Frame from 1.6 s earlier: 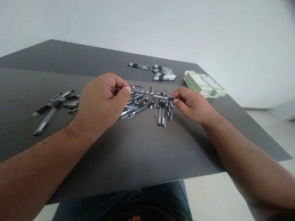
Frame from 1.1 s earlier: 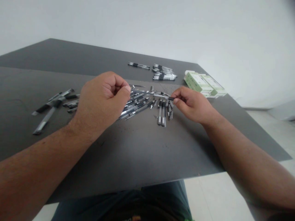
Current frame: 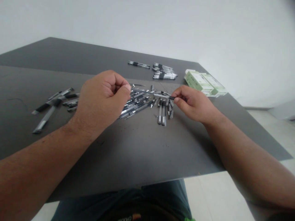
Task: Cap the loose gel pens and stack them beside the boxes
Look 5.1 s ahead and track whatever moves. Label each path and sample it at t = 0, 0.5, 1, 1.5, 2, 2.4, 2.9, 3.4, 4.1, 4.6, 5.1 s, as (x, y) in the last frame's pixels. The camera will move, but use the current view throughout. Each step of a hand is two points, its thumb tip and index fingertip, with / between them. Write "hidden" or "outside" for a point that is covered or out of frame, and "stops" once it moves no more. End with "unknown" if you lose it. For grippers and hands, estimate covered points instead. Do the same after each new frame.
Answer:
clear pen barrel with black grip: (175, 98) (175, 99) (174, 100) (165, 111) (165, 111) (163, 109) (166, 110) (163, 109) (163, 112) (167, 115) (167, 114)
thin ink refill: (145, 91) (146, 92) (150, 95) (152, 111) hidden hidden hidden hidden hidden hidden hidden
left hand: (127, 86)/(126, 91) (127, 86)/(127, 92) (129, 90)/(129, 95) (145, 111)/(148, 113) (143, 112)/(145, 114) (142, 110)/(144, 112) (143, 110)/(144, 112) (145, 110)/(146, 111) (145, 112)/(146, 114) (145, 114)/(146, 116) (145, 115)/(147, 117)
right hand: (175, 100)/(172, 100) (175, 101)/(172, 101) (174, 102)/(171, 102) (166, 113)/(162, 112) (164, 114)/(161, 112) (165, 112)/(162, 112) (164, 114)/(163, 111) (164, 113)/(163, 113) (163, 114)/(164, 117) (163, 118)/(164, 116) (164, 119)/(165, 117)

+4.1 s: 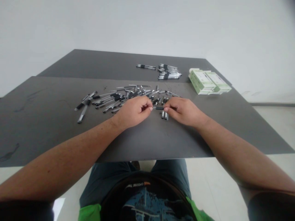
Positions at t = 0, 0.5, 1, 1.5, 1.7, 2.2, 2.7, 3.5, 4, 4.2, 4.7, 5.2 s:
clear pen barrel with black grip: (164, 109) (168, 111) (168, 110) (168, 111) (169, 111) (167, 110) (168, 111) (165, 111) (173, 99) (174, 97) (173, 96) (171, 99)
left hand: (150, 109)/(151, 110) (149, 110)/(151, 112) (150, 111)/(151, 112) (150, 111)/(152, 113) (150, 111)/(152, 113) (150, 110)/(152, 112) (150, 110)/(151, 112) (150, 111)/(152, 112) (153, 113)/(159, 109) (154, 113)/(159, 109) (158, 113)/(158, 114) (149, 102)/(150, 102)
right hand: (164, 110)/(165, 112) (164, 113)/(165, 112) (165, 114)/(166, 113) (165, 114)/(167, 114) (165, 114)/(166, 114) (166, 112)/(166, 114) (165, 113)/(166, 113) (164, 113)/(166, 116) (169, 100)/(173, 105) (171, 97)/(174, 103) (170, 97)/(174, 102) (170, 102)/(172, 105)

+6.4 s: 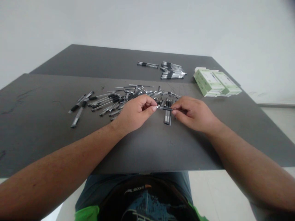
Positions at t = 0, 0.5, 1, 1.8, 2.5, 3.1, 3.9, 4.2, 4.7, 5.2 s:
clear pen barrel with black grip: (174, 109) (174, 110) (172, 111) (172, 112) (176, 110) (178, 106) (176, 106) (177, 106) (183, 91) (186, 89)
small silver pen tip: (158, 107) (159, 109) (159, 109) (160, 111) (154, 106) (144, 103) (54, 113) hidden hidden hidden
left hand: (155, 108)/(154, 108) (155, 110)/(155, 110) (156, 110)/(156, 111) (155, 112)/(157, 112) (151, 107)/(152, 107) (137, 105)/(139, 105) (54, 117)/(52, 117) (34, 113)/(44, 105) (132, 114)/(135, 115) (170, 108)/(169, 110)
right hand: (173, 112)/(172, 112) (172, 112)/(171, 113) (171, 112)/(170, 114) (170, 115)/(170, 116) (175, 111)/(175, 113) (178, 106)/(178, 109) (176, 109)/(177, 110) (178, 107)/(178, 108) (185, 95)/(185, 97) (187, 91)/(186, 94)

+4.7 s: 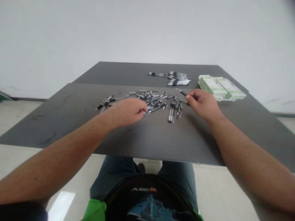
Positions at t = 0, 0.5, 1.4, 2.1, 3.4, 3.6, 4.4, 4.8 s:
clear pen barrel with black grip: (185, 94) (187, 92) (185, 92) (185, 92) (177, 110) (177, 111) (174, 113) (175, 113)
small silver pen tip: hidden hidden hidden hidden (159, 107) (160, 108) (163, 111) (164, 111)
left hand: (142, 112)/(144, 113) (174, 109)/(174, 111) (179, 111)/(176, 112) (177, 109)/(174, 110) (156, 108)/(157, 108) (157, 109)/(158, 109) (159, 112)/(161, 112) (160, 111)/(161, 112)
right hand: (187, 97)/(187, 99) (188, 94)/(188, 97) (186, 94)/(187, 97) (187, 94)/(187, 97) (177, 111)/(176, 113) (177, 112)/(175, 113) (172, 113)/(172, 115) (174, 115)/(174, 116)

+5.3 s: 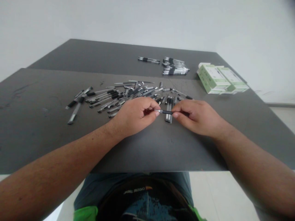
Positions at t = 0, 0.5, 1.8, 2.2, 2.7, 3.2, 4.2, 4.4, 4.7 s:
clear pen barrel with black grip: (174, 112) (178, 110) (177, 110) (177, 112) (206, 82) (205, 98) hidden hidden hidden
clear pen barrel with black grip: (183, 95) (183, 95) (183, 95) (183, 95) (183, 95) (183, 95) (183, 95) (184, 94) (193, 83)
thin ink refill: hidden hidden hidden (159, 110) (151, 98) (154, 101) stops
small silver pen tip: (159, 111) (152, 105) hidden hidden (146, 115) stops
left hand: (155, 112)/(158, 112) (149, 107)/(150, 107) (151, 112)/(155, 103) (153, 110)/(153, 112) (134, 95)/(134, 99) (137, 100)/(136, 103) (139, 102)/(138, 104) stops
right hand: (173, 114)/(173, 117) (177, 112)/(176, 114) (176, 113)/(176, 114) (176, 114)/(175, 116) (207, 85)/(206, 88) (205, 99)/(202, 99) (190, 97)/(188, 92) (189, 98)/(185, 94) (195, 93)/(190, 89)

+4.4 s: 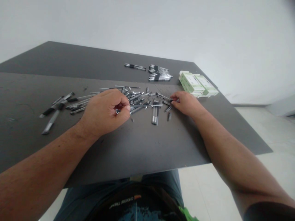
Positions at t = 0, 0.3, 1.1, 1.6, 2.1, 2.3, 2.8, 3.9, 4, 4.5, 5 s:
clear pen barrel with black grip: (166, 98) (172, 89) (171, 106) (171, 99) (172, 101) (172, 101) (171, 102) (166, 107) (165, 109) (156, 116) (155, 117)
thin ink refill: (140, 106) (140, 105) (139, 100) (137, 99) (136, 100) (137, 100) (138, 101) (146, 107) (149, 109) (153, 115) (153, 116)
left hand: (126, 108)/(125, 110) (125, 107)/(124, 109) (122, 102)/(121, 104) (118, 99)/(118, 103) (116, 99)/(116, 104) (117, 99)/(116, 104) (118, 99)/(117, 105) (129, 108)/(130, 110) (132, 110)/(134, 112) (140, 116)/(142, 115) (139, 116)/(140, 119)
right hand: (173, 102)/(170, 99) (177, 98)/(173, 94) (165, 105)/(160, 99) (166, 105)/(166, 97) (170, 104)/(161, 102) (170, 104)/(161, 102) (170, 104)/(162, 102) (167, 108)/(158, 106) (165, 110)/(157, 108) (159, 117)/(152, 115) (159, 119)/(156, 119)

